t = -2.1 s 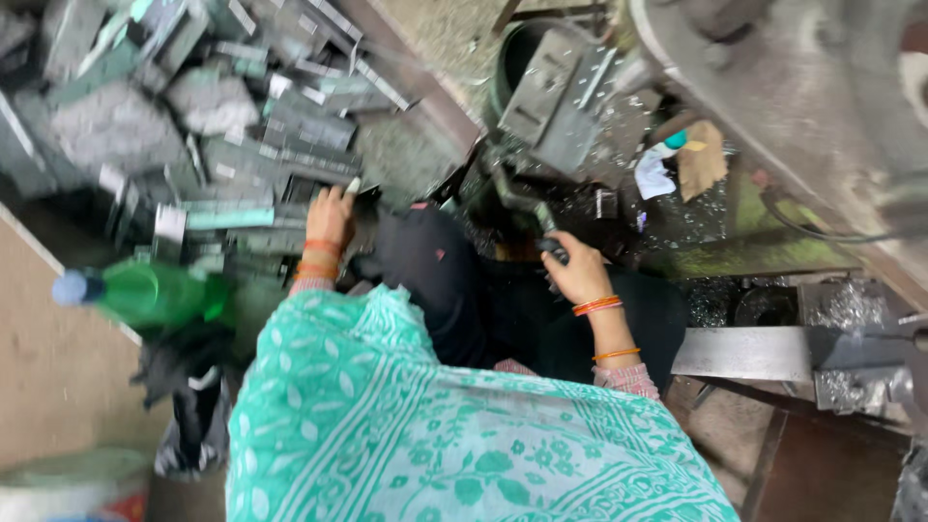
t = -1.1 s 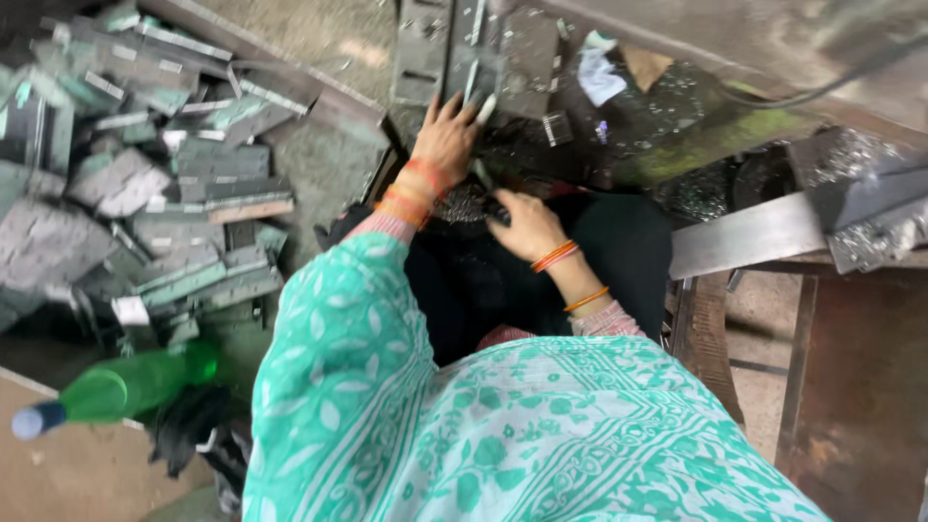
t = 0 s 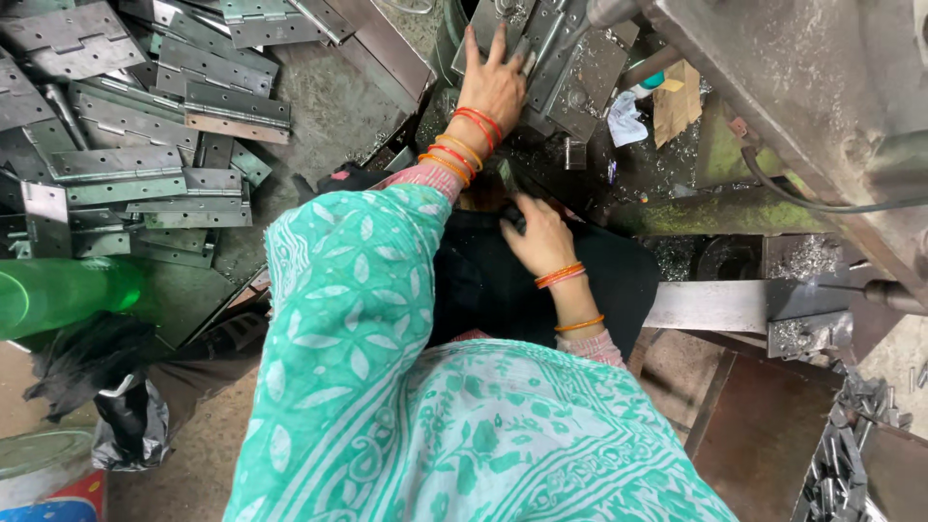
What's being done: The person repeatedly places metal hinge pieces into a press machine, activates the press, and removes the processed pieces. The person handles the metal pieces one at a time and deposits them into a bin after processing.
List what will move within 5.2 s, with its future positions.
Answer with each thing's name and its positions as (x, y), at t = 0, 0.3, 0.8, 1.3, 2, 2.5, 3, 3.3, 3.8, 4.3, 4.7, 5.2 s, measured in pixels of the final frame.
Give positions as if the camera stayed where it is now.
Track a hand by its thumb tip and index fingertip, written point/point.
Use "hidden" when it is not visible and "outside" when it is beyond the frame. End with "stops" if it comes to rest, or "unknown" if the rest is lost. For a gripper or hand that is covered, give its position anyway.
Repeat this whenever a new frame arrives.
bent metal lever with black grip: (509, 186) (498, 201) (478, 170) (482, 193) (479, 191) (492, 186) (495, 185) (495, 182) (495, 182) (479, 184) (488, 161) (482, 172)
steel butt hinge: (545, 49) (544, 50) (541, 20) (552, 21) (552, 23) (538, 38) (534, 76) (565, 88) (523, 55) (533, 39) (535, 25) (535, 23)
left hand: (522, 84)/(528, 51) (529, 72)/(534, 42) (521, 68)/(519, 54) (536, 58)/(529, 49) (537, 44)/(534, 28) (513, 96)/(505, 84) (519, 99)/(524, 75) (546, 65)/(537, 47) (504, 82)/(506, 56) (504, 89)/(512, 64) (513, 65)/(512, 50) (513, 80)/(509, 69)
right hand: (506, 227)/(515, 203) (489, 246)/(496, 218) (490, 224)/(503, 183) (478, 249)/(489, 216) (476, 249)/(484, 218) (499, 211)/(508, 183) (508, 189)/(519, 163) (574, 128)/(598, 100) (499, 147)/(507, 94) (475, 237)/(483, 208) (495, 214)/(508, 185) (492, 212)/(500, 185)

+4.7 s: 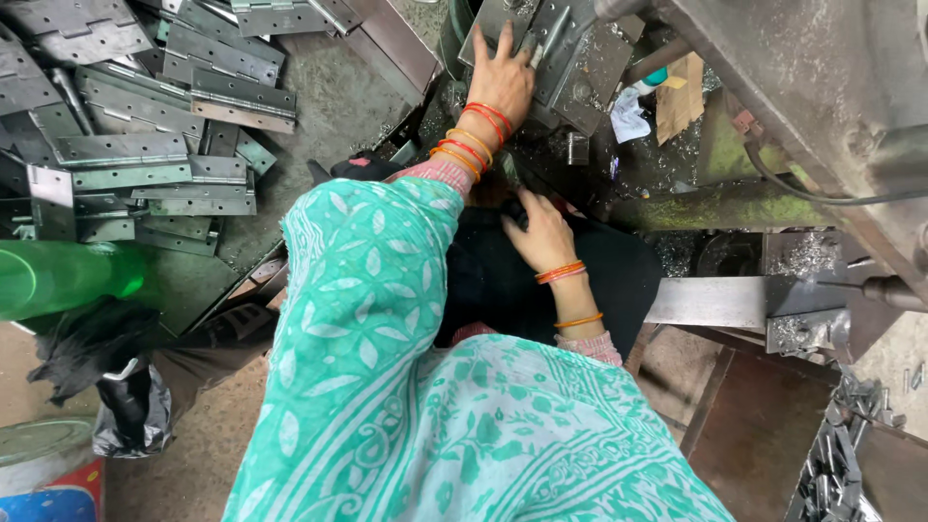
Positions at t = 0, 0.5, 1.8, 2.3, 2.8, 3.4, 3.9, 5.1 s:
bent metal lever with black grip: (512, 181) (507, 193) (503, 198) (490, 205) (423, 205) (424, 234) (473, 207) (507, 200)
steel butt hinge: (550, 41) (550, 39) (556, 36) (560, 18) outside outside outside hidden
steel butt hinge: hidden hidden hidden hidden hidden (215, 174) (316, 80) (544, 52)
left hand: (526, 79)/(526, 63) (526, 93)/(521, 81) (536, 85)/(531, 59) (543, 65)/(537, 47) (310, 81)/(317, 58) (208, 159)/(212, 151) (313, 84)/(309, 49) (515, 109)/(534, 71)
right hand: (506, 223)/(519, 195) (503, 221)/(511, 195) (493, 237)/(500, 209) (482, 247)/(487, 221) (517, 190)/(523, 168) (512, 188)/(518, 168) (508, 198)/(514, 177) (484, 244)/(495, 215)

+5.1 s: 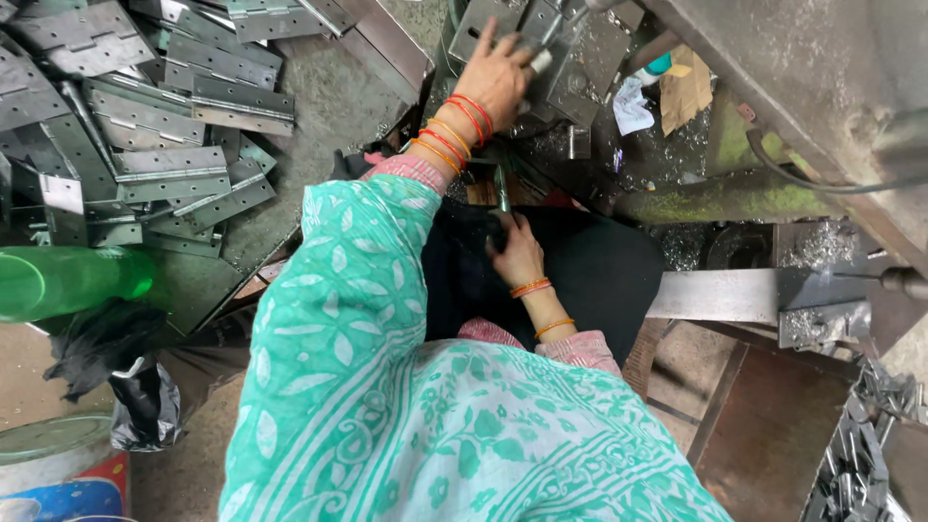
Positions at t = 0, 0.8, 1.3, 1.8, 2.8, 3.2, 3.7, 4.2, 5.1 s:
bent metal lever with black grip: (502, 196) (505, 190) (502, 196) (512, 182) (499, 198) (503, 174) stops
steel butt hinge: (544, 46) (548, 26) (555, 28) (552, 23) (555, 29) (540, 29) (528, 72) (577, 86) (538, 44)
left hand: (516, 105)/(534, 66) (525, 64)/(527, 40) (538, 55)/(538, 46) (544, 44)/(536, 34) (546, 36)/(539, 32) (521, 84)/(515, 68) (508, 105)/(507, 86) (554, 59)/(558, 42) (524, 100)/(517, 67)
right hand: (488, 243)/(498, 212) (494, 236)/(505, 205) (485, 242)/(492, 213) (505, 223)/(514, 194) (485, 244)/(491, 217) (499, 210)/(511, 181) (499, 201)/(508, 176) (586, 120)/(602, 104) (500, 219)/(511, 184)

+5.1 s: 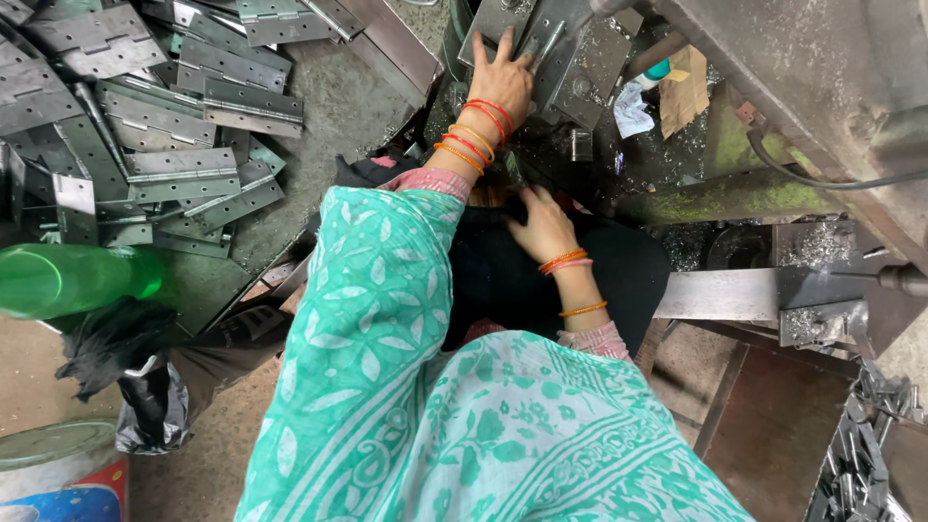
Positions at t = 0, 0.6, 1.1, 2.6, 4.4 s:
bent metal lever with black grip: (513, 177) (517, 173) (513, 193) (513, 185) (499, 142)
steel butt hinge: (547, 51) (549, 49) (554, 50) (552, 43) outside
left hand: (533, 105)/(525, 73) (531, 85)/(528, 70) (534, 77)/(533, 74) (538, 64)/(534, 66) (299, 116)/(303, 88)
right hand: (509, 221)/(521, 187) (513, 214)/(524, 190) (501, 233)/(509, 203) (507, 223)/(512, 198) (527, 181)/(532, 160)

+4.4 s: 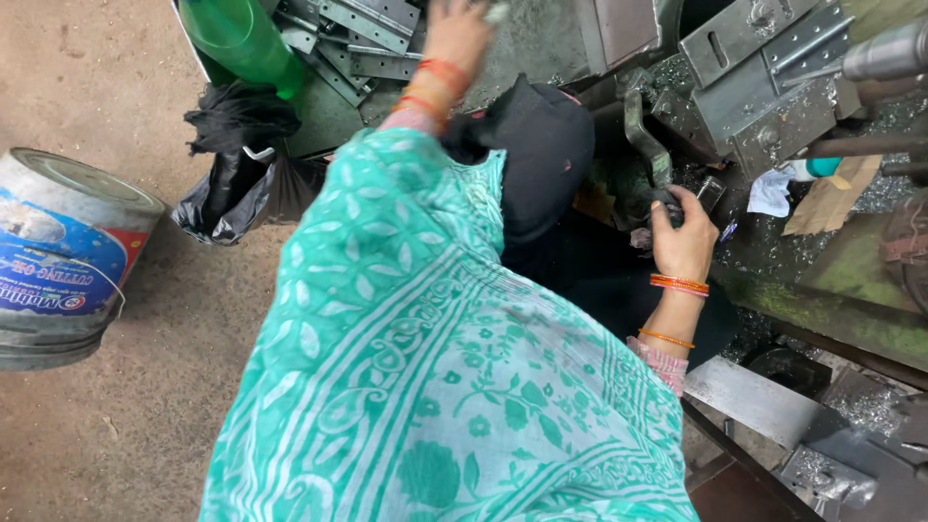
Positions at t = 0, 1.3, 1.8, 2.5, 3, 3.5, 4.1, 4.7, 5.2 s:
bent metal lever with black grip: (651, 152) (647, 151) (647, 155) (648, 169) (642, 180) (612, 195) (626, 184) (614, 190) (623, 182)
steel butt hinge: hidden (537, 36) (535, 39) outside (715, 91) (731, 89) (730, 85) (741, 72) (732, 77)
left hand: (484, 27)/(504, 4) (550, 57)/(538, 15) (534, 60)/(528, 18) (644, 26)/outside (656, 140)/(702, 119) (673, 137)/(720, 117) (683, 107)/(691, 92) (693, 101)/(689, 91) (694, 97)/(692, 88)
right hand: (656, 201)/(670, 185) (645, 207)/(658, 190) (641, 209)/(656, 191) (626, 211)/(641, 195) (613, 214)/(634, 197) (570, 237)/(594, 214) (595, 219)/(619, 201) (576, 230)/(599, 208) (585, 223)/(615, 198)

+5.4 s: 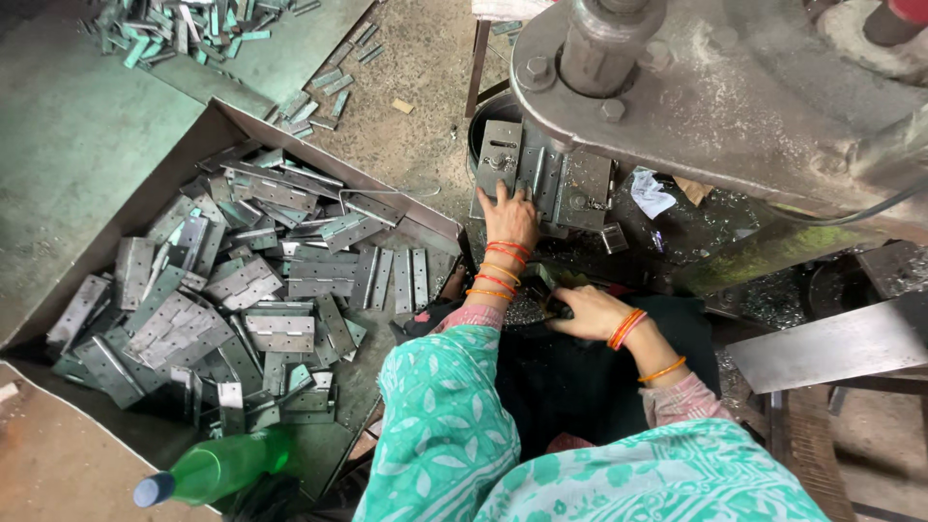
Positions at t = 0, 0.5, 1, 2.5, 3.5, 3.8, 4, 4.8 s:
right hand: (551, 326)/(555, 300) (549, 317)/(547, 300) (550, 319)/(546, 301) (557, 314)/(548, 297) stops

